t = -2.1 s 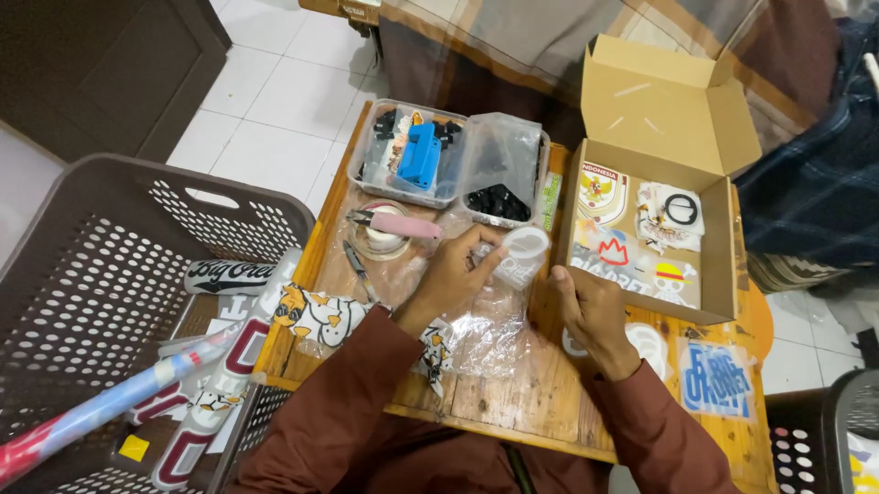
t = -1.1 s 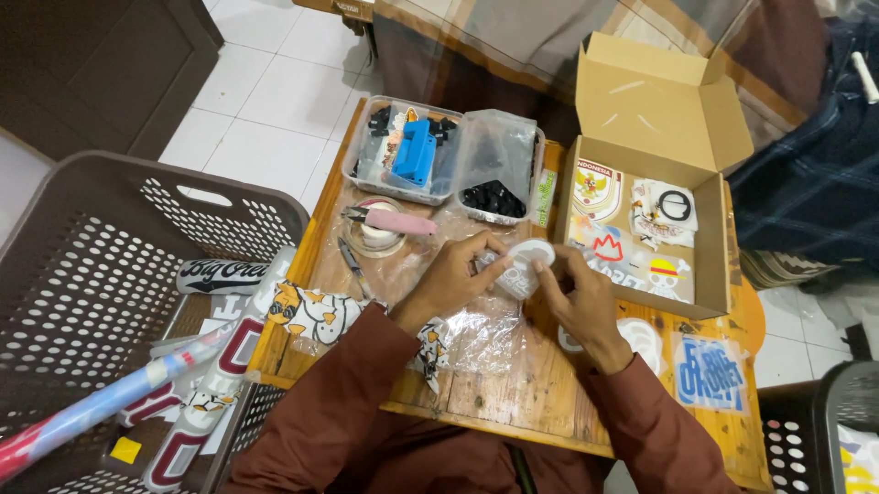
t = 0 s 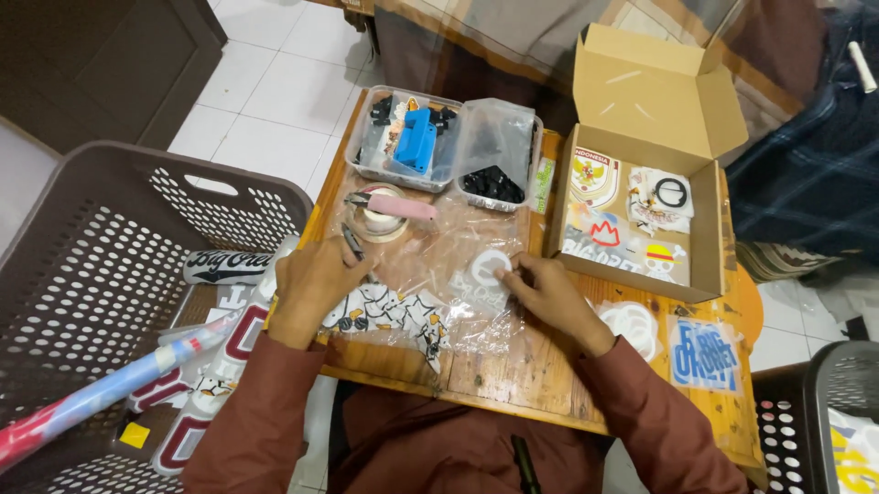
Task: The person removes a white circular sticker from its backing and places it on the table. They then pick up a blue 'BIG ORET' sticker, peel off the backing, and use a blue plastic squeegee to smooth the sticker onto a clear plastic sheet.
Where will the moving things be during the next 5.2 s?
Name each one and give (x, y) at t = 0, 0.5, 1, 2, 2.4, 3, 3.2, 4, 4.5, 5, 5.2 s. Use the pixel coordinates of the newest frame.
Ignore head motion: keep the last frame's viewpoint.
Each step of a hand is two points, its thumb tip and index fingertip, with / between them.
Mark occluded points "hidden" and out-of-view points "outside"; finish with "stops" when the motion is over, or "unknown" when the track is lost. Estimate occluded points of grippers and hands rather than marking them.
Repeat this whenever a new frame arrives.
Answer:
white Big Oret logo sticker: (485, 276) (482, 277) (482, 277) (485, 279) (488, 281) (511, 224) stops
black and clear pen: (356, 248) (349, 248) (459, 254) hidden hidden hidden hidden hidden hidden hidden hidden
left hand: (374, 261)/(355, 273) (367, 248)/(347, 266) (469, 263)/(451, 264) (481, 292)/(469, 265) (490, 297)/(475, 266) (516, 242)/(519, 212) (519, 235)/(521, 217) (517, 233)/(518, 218) (515, 230)/(516, 220) (509, 219)/(510, 212) (507, 219)/(509, 211)
right hand: (500, 279)/(508, 279) (500, 271)/(507, 247) (501, 271)/(498, 268) (512, 285)/(519, 284) (506, 286)/(513, 285) (528, 247)/(530, 242) stops

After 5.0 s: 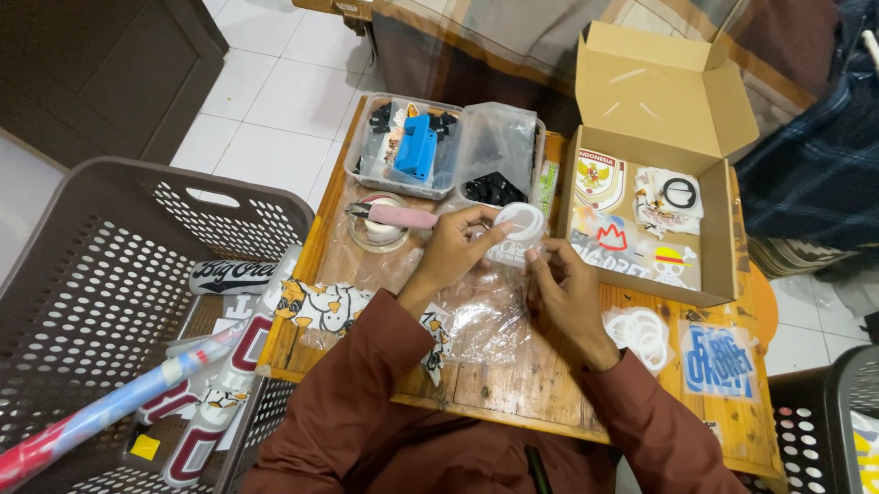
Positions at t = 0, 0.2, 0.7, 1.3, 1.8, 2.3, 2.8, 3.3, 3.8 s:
white Big Oret logo sticker: (515, 232) (513, 232) (517, 228) (515, 229) (493, 281) (483, 280) stops
left hand: (510, 226)/(512, 219) (508, 227)/(510, 218) (500, 220)/(504, 212) (496, 220)/(495, 208) (486, 265)/(481, 263) (580, 345)/(593, 301) (565, 336)/(590, 307) (608, 354)/(634, 313) (608, 356)/(615, 336)
right hand: (528, 253)/(527, 252) (529, 252)/(526, 251) (537, 249)/(535, 250) (551, 247)/(546, 236) (674, 335)/(677, 318) (636, 364)/(653, 317) (635, 363)/(649, 335) (659, 374)/(669, 342) (651, 368)/(657, 334)

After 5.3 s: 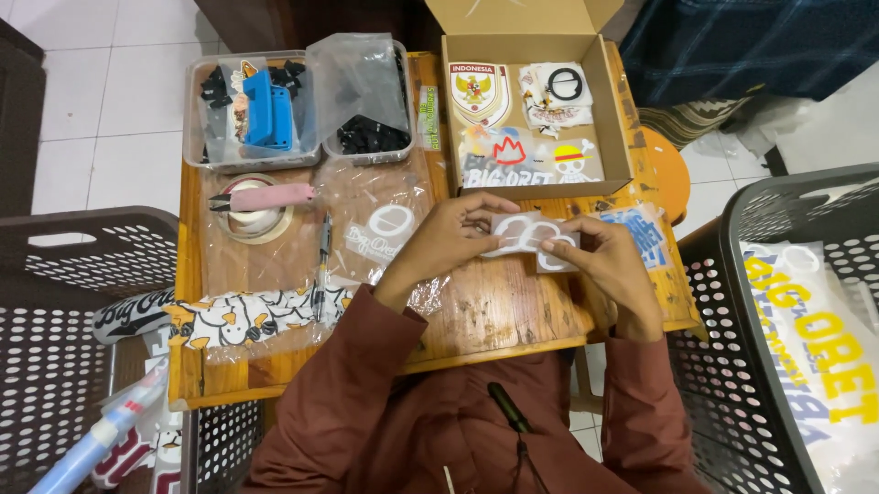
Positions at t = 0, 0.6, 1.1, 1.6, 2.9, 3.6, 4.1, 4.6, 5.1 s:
left hand: (502, 244)/(516, 203) (495, 236)/(511, 204) (498, 231)/(510, 198) (490, 225)/(503, 199) (497, 233)/(506, 205) (500, 232)/(507, 203) (500, 233)/(506, 197) (504, 245)/(510, 207) (504, 236)/(518, 207)
right hand: (543, 248)/(549, 233) (539, 244)/(545, 228) (534, 238)/(535, 223) (531, 236)/(533, 220) (535, 241)/(540, 225) (534, 233)/(543, 212) (547, 231)/(566, 221) (537, 233)/(540, 214) (534, 239)/(536, 209)

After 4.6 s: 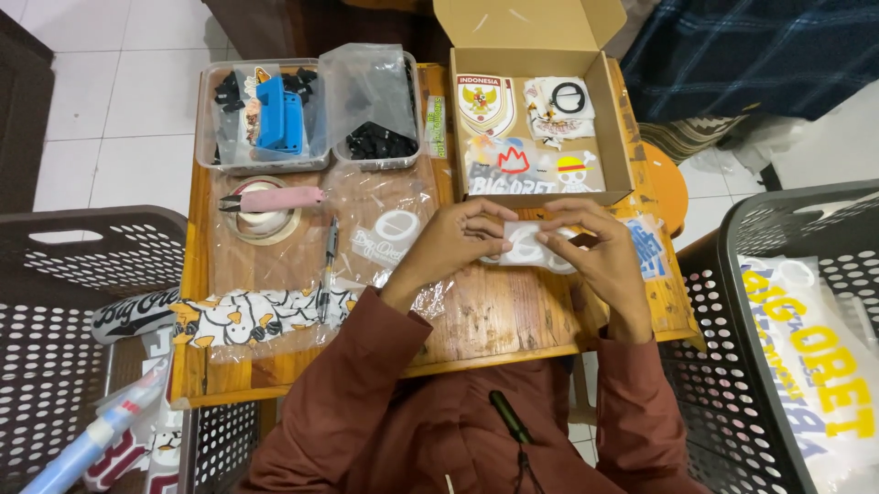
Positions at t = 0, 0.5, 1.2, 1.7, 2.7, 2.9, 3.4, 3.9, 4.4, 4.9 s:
stack of white circular stickers: (529, 244) (528, 245) (561, 246) (561, 246) (561, 246) (561, 246) (564, 248) (567, 252) (560, 238) (511, 226)
white circular sticker: hidden hidden hidden (497, 242) (501, 233) (501, 234) (515, 231) (515, 231) (504, 219) (499, 212)
small square sticker with white ring: hidden hidden (527, 262) (525, 260) (517, 287) stops
left hand: (508, 249)/(514, 214) (508, 241)/(522, 213) (503, 266)/(524, 239) (491, 264)/(494, 247) (502, 256)/(505, 222) (499, 250)/(510, 218) (511, 254)/(523, 214) (516, 251)/(527, 236) (512, 229)/(519, 219) (506, 223)/(504, 223)
right hand: (540, 239)/(542, 221) (537, 245)/(539, 216) (537, 268)/(532, 254) (543, 266)/(541, 256) (570, 260)/(574, 224) (566, 270)/(571, 227) (568, 267)/(570, 232) (561, 269)/(568, 240) (552, 257)/(566, 212) (523, 232)/(527, 217)

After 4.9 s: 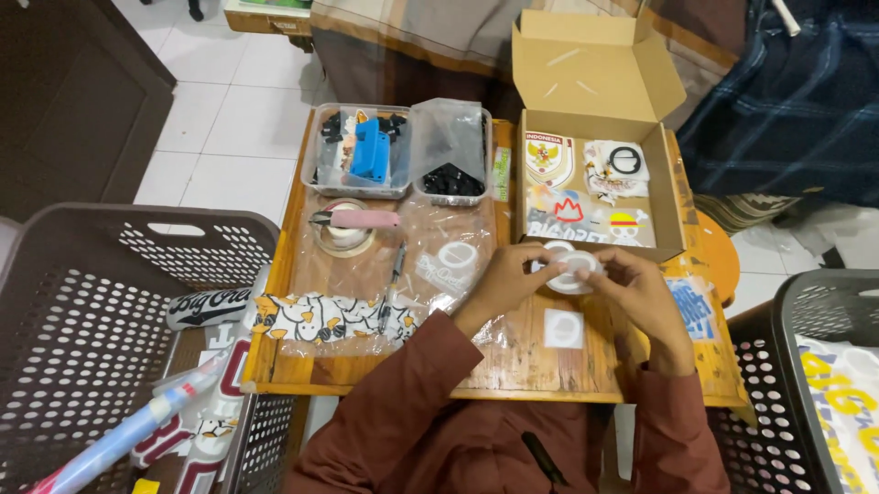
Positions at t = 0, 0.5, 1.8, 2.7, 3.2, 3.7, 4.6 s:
stack of white circular stickers: (571, 268) (570, 263) (575, 256) (573, 252) (583, 249) (579, 251) (572, 259)
left hand: (564, 266)/(561, 266) (562, 257)/(558, 255) (537, 245)/(552, 234) (536, 248)/(548, 232) (535, 245)/(551, 230) (535, 244)/(551, 234) (545, 255)/(565, 246)
right hand: (578, 278)/(583, 264) (578, 265)/(585, 249) (588, 255)/(593, 248) (593, 253)/(604, 246) (615, 245)/(622, 241) (608, 248)/(614, 245) (582, 257)/(592, 252)

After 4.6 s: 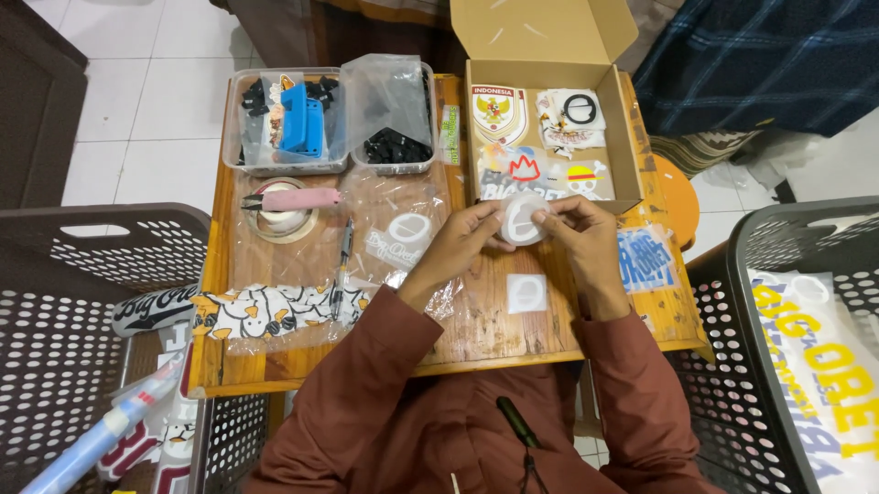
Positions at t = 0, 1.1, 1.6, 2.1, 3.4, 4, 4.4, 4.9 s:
left hand: (496, 217)/(517, 206) (497, 213)/(513, 201) (502, 222)/(512, 201) (502, 219)/(510, 184) (515, 248)/(514, 186) (511, 231)/(510, 181) (501, 221)/(509, 187) (501, 222)/(510, 188)

